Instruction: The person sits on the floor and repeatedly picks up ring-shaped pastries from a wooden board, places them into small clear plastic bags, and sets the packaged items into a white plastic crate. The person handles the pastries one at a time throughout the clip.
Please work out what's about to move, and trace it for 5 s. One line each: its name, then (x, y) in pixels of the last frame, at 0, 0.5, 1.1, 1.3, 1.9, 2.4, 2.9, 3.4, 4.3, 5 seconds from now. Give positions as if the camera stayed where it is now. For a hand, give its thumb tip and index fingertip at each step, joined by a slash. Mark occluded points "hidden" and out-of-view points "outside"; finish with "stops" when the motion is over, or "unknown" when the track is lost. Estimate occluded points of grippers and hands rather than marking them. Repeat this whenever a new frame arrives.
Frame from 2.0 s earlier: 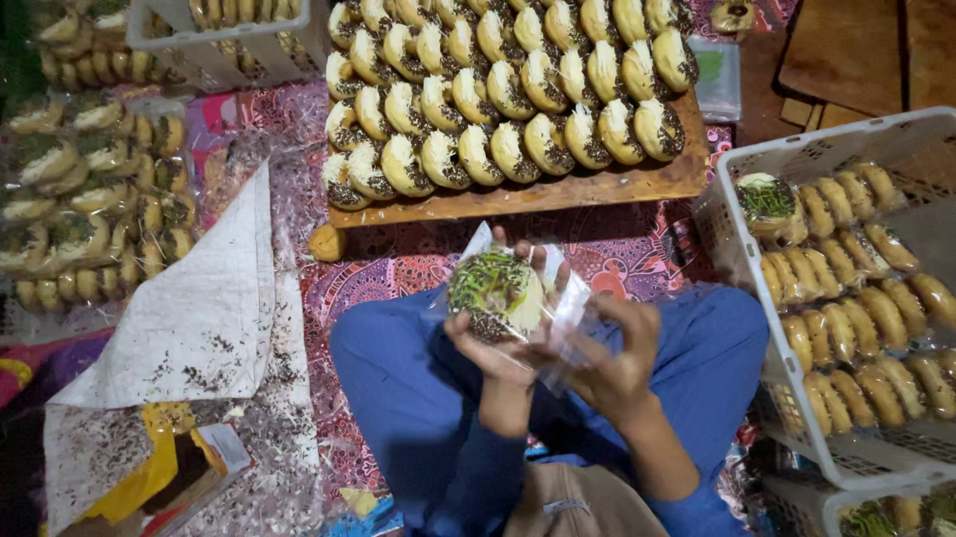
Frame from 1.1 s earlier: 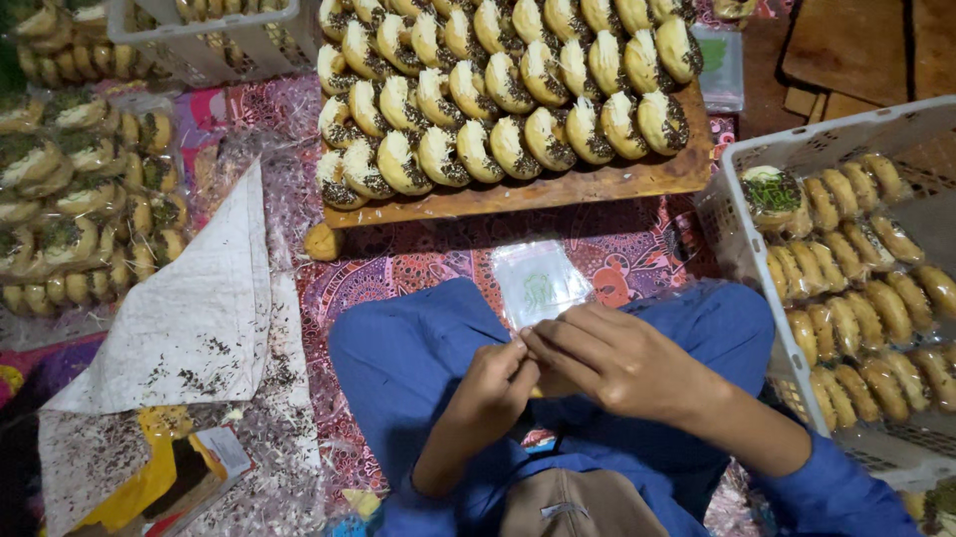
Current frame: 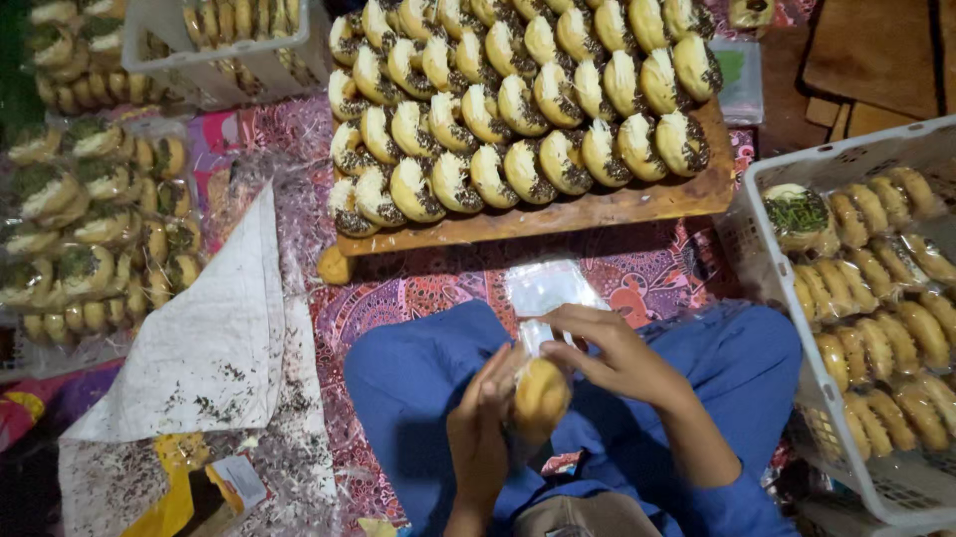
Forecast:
ring pastry with cream and chocolate sprinkles: (539, 395) (494, 399) (497, 391) (498, 419) (440, 348) (467, 283) stops
ring pastry with cream and chocolate sprinkles: (683, 143) (683, 143) (683, 143) (683, 143) (683, 143) (683, 143) (683, 143) (693, 128) (556, 319) (611, 415)
small clear plastic bag with green logo: (539, 388) (494, 395) (494, 388) (499, 410) (443, 349) (467, 283) stops
small clear plastic bag with green logo: hidden hidden hidden hidden hidden hidden (620, 259) (508, 286) (566, 319) (614, 422)
left hand: (485, 379)/(505, 349) (434, 377)/(459, 349) (424, 373)/(443, 347) (453, 371)/(466, 382) (396, 357)/(405, 371) (463, 287)/(443, 269) (629, 328)/(634, 302) (482, 271)/(498, 262) (499, 314)/(510, 265) (548, 349)/(562, 314)
right hand: (554, 350)/(537, 314) (617, 331)/(609, 328) (508, 386)/(509, 356) (514, 364)/(503, 380) (506, 322)/(505, 320) (525, 287)/(529, 285) (607, 307)/(598, 270) (654, 150)/(732, 132) (580, 357)/(639, 273) (599, 381)/(587, 360)

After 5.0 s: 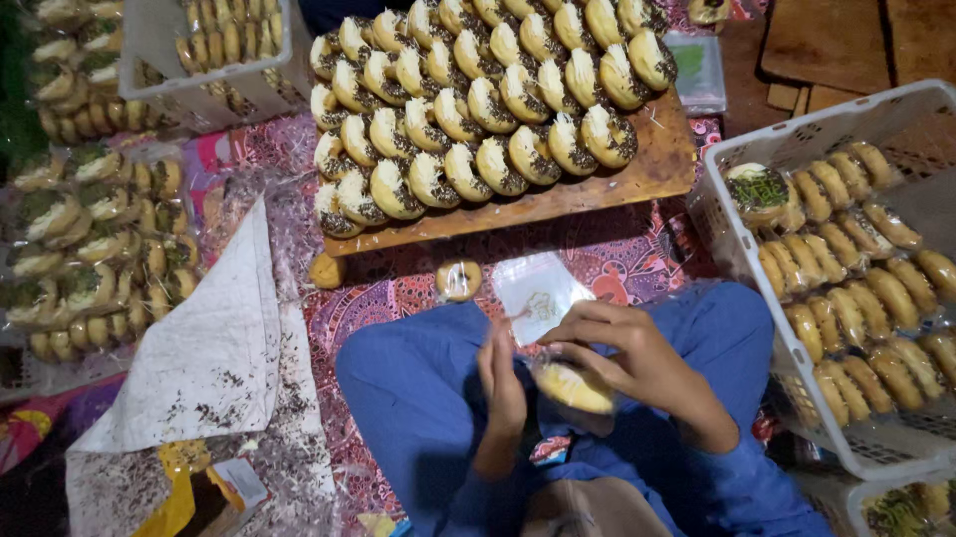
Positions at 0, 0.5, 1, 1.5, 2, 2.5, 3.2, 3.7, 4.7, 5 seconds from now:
ring pastry with cream and chocolate sprinkles: (574, 388) (574, 400) (481, 322) (453, 361) (454, 361) (415, 366) (459, 283) stops
ring pastry with cream and chocolate sprinkles: (608, 136) (608, 136) (608, 136) (608, 136) (608, 136) (608, 136) (608, 136) (608, 136) (658, 146) (633, 160)
small clear plastic bag with green logo: (574, 392) (574, 403) (479, 324) (453, 354) (454, 356) (418, 366) (459, 283) stops
small clear plastic bag with green logo: hidden hidden hidden hidden hidden hidden hidden (550, 295) (457, 301) (467, 295)
left hand: (518, 334)/(532, 302) (558, 382)/(548, 391) (472, 362)/(447, 323) (413, 325)/(416, 326) (390, 335)/(398, 338) (381, 376)/(381, 384) (477, 291)/(452, 268) (573, 305)/(579, 287) (422, 293)/(443, 284) (427, 291)/(454, 268)
right hand: (564, 360)/(552, 340) (574, 382)/(549, 351) (516, 364)/(514, 318) (475, 306)/(475, 321) (456, 294)/(455, 296) (442, 356)/(451, 373) (519, 294)/(516, 288) (565, 317)/(552, 301) (648, 179)/(725, 118) (608, 178)/(711, 116)

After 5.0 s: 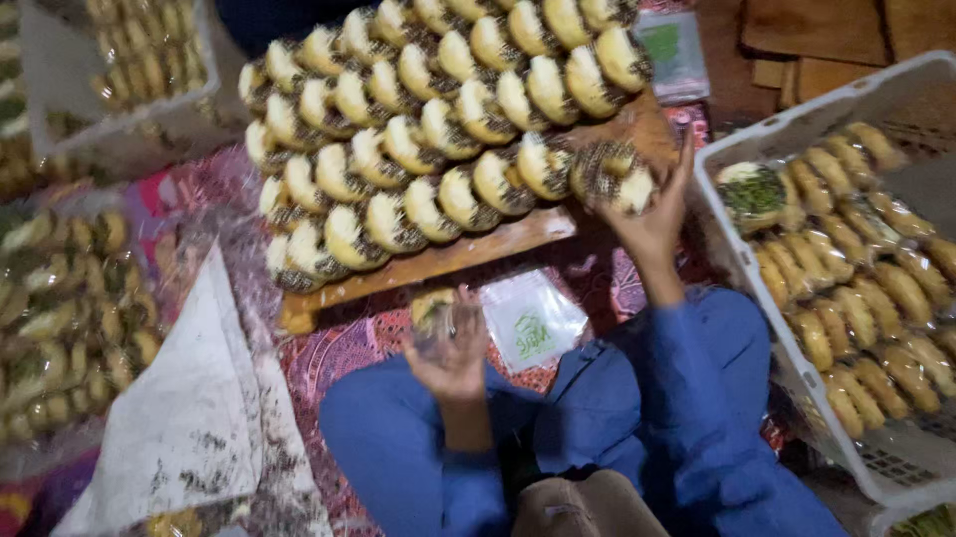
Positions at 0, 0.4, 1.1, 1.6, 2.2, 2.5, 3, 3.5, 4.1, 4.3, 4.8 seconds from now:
ring pastry with cream and chocolate sprinkles: (612, 178) (485, 351) (562, 463) (574, 484) (504, 477) (511, 474) (401, 396) (484, 458) (413, 411) (426, 327) (439, 312)
small clear plastic bag with green logo: (445, 331) (486, 355) (564, 477) (581, 495) (500, 487) (508, 482) (399, 400) (480, 456) (416, 411) (428, 327) (441, 313)
left hand: (402, 333)/(429, 302) (443, 353)/(454, 302) (529, 413)/(550, 399) (550, 432)/(550, 434) (482, 434)/(493, 418) (487, 442)/(492, 437) (403, 448)/(398, 412) (440, 421)/(455, 426) (379, 437)/(376, 443) (399, 351)/(399, 360) (467, 327)/(420, 293)
right hand: (586, 197)/(697, 124) (490, 391)/(524, 306) (551, 426)/(536, 410) (568, 452)/(537, 426) (515, 466)/(502, 441) (522, 462)/(497, 432) (510, 441)/(501, 381) (498, 397)/(488, 417) (472, 384)/(482, 392) (515, 323)/(521, 304) (527, 315)/(528, 308)

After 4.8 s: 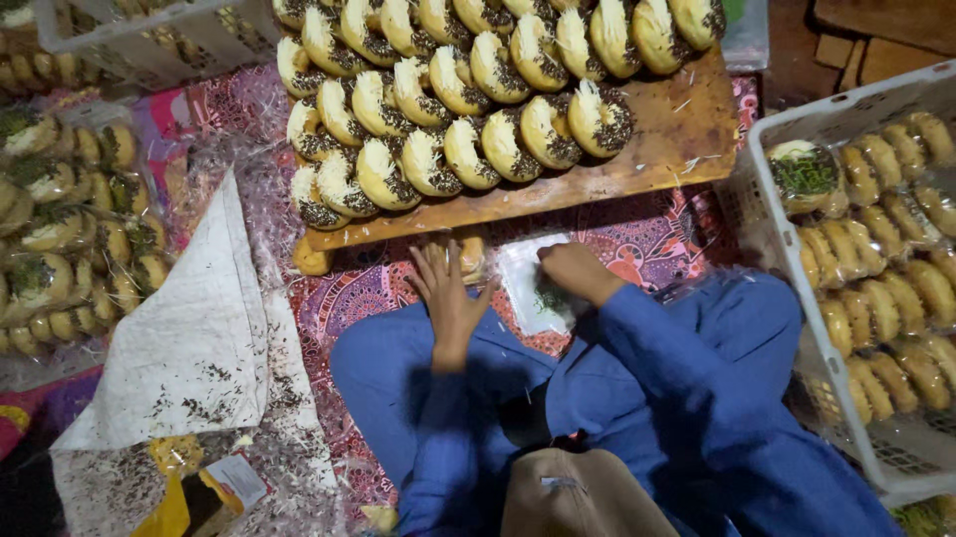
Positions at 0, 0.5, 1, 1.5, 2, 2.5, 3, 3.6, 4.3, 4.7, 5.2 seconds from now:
ring pastry with cream and chocolate sprinkles: (599, 121) (599, 121) (616, 113) (664, 127) (517, 315) (537, 350) (605, 465) (555, 458) (447, 346) (526, 379) (502, 424)
small clear plastic bag with green logo: hidden (565, 302) (491, 300) (475, 282) (511, 311) (533, 346) (607, 464) (555, 454) (448, 344) (524, 378) (502, 418)
left hand: (493, 278)/(450, 239) (555, 339)/(541, 282) (458, 295)/(473, 283) (434, 289)/(460, 264) (469, 319)/(466, 250) (491, 317)/(489, 288) (564, 390)/(564, 395) (530, 380)/(540, 373) (442, 375)/(423, 336) (472, 377)/(484, 349) (449, 397)/(461, 402)
right hand: (552, 274)/(553, 267) (573, 338)/(590, 257) (596, 138)/(699, 68) (616, 150)/(744, 70) (539, 360)/(578, 260) (577, 383)/(560, 370) (597, 431)/(575, 397) (565, 428)/(553, 401) (663, 291)/(669, 249) (531, 375)/(543, 330) (521, 379)/(511, 383)

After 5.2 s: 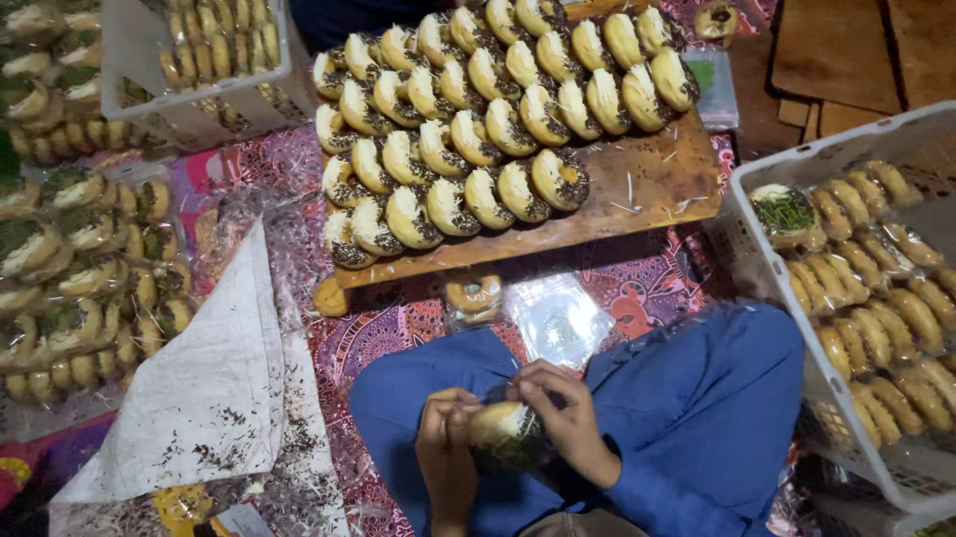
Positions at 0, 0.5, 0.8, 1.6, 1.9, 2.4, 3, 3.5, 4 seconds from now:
ring pastry with cream and chocolate sprinkles: hidden hidden hidden hidden hidden (473, 294) (599, 331) hidden hidden
ring pastry with cream and chocolate sprinkles: hidden hidden hidden (472, 291) (472, 291) (494, 292) (627, 350) (923, 151) (895, 168)
ring pastry with cream and chocolate sprinkles: (472, 289) (472, 289) (472, 289) (535, 306) hidden hidden hidden hidden hidden
ring pastry with cream and chocolate sprinkles: (508, 433) (416, 391) (467, 385) (657, 315) (676, 314) (825, 174) (826, 187) stops
small clear plastic bag with green logo: hidden hidden hidden hidden hidden (473, 294) (599, 331) hidden hidden
small clear plastic bag with green logo: hidden hidden hidden (472, 291) (472, 291) (494, 292) (627, 350) (926, 152) (895, 168)
small clear plastic bag with green logo: (472, 289) (472, 289) (472, 289) (535, 306) hidden hidden hidden hidden hidden
small clear plastic bag with green logo: (508, 428) (419, 391) (467, 385) (658, 312) (677, 311) (825, 174) (826, 187) stops
left hand: (457, 409)/(468, 416) (387, 421)/(385, 423) (424, 400)/(429, 408) (519, 315)/(513, 300) (653, 317)/(643, 280) (524, 311)/(474, 273) (617, 364)/(604, 316) (555, 330)/(559, 318) (531, 353)/(514, 328)
right hand: (524, 390)/(514, 396) (450, 380)/(456, 396) (498, 400)/(489, 364) (650, 313)/(650, 294) (669, 331)/(697, 292) (830, 171)/(833, 177) (683, 382)/(682, 286) (955, 134)/(943, 132) (595, 302)/(588, 296)

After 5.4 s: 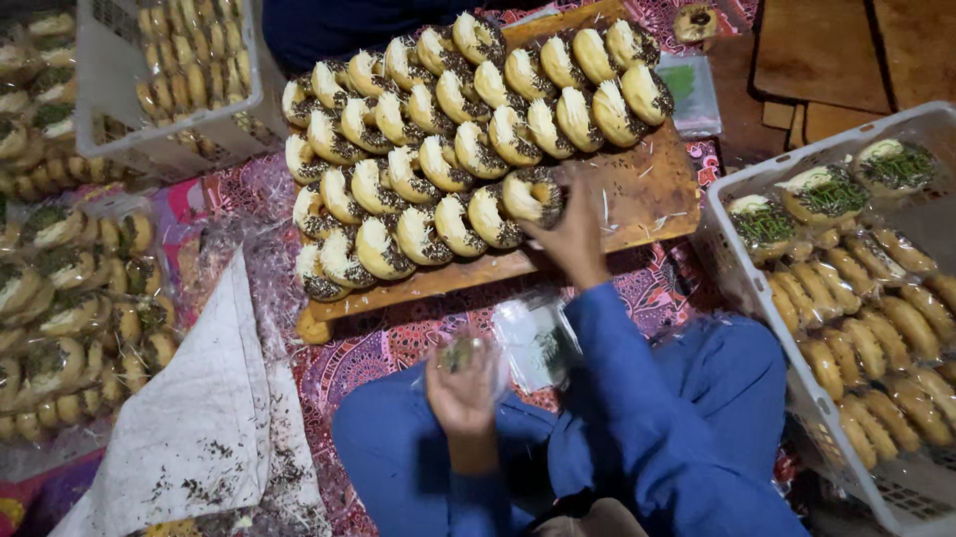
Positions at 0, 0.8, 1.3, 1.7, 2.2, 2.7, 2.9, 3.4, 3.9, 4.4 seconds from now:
ring pastry with cream and chocolate sprinkles: (533, 198) (493, 348) (499, 358) (590, 488) (562, 470) (511, 438) (500, 453) (422, 411) (451, 331) (446, 323)
small clear plastic bag with green logo: (463, 362) (488, 344) (508, 361) (593, 494) (567, 468) (505, 437) (499, 448) (426, 411) (451, 331) (446, 323)
small clear plastic bag with green logo: hidden hidden hidden hidden hidden hidden hidden hidden (523, 348) (494, 352)
left hand: (429, 360)/(440, 348) (438, 346)/(453, 304) (491, 365)/(514, 330) (561, 426)/(572, 427) (534, 455)/(542, 441) (442, 445)/(441, 403) (448, 407)/(457, 416) (397, 420)/(393, 434) (460, 334)/(429, 318) (469, 343)/(466, 314)
right hand: (531, 218)/(576, 163) (505, 382)/(544, 300) (541, 414)/(526, 411) (565, 440)/(560, 408) (619, 378)/(606, 356) (506, 434)/(516, 407) (512, 369)/(502, 407) (473, 386)/(488, 398) (528, 347)/(530, 341) (486, 383)/(483, 336)

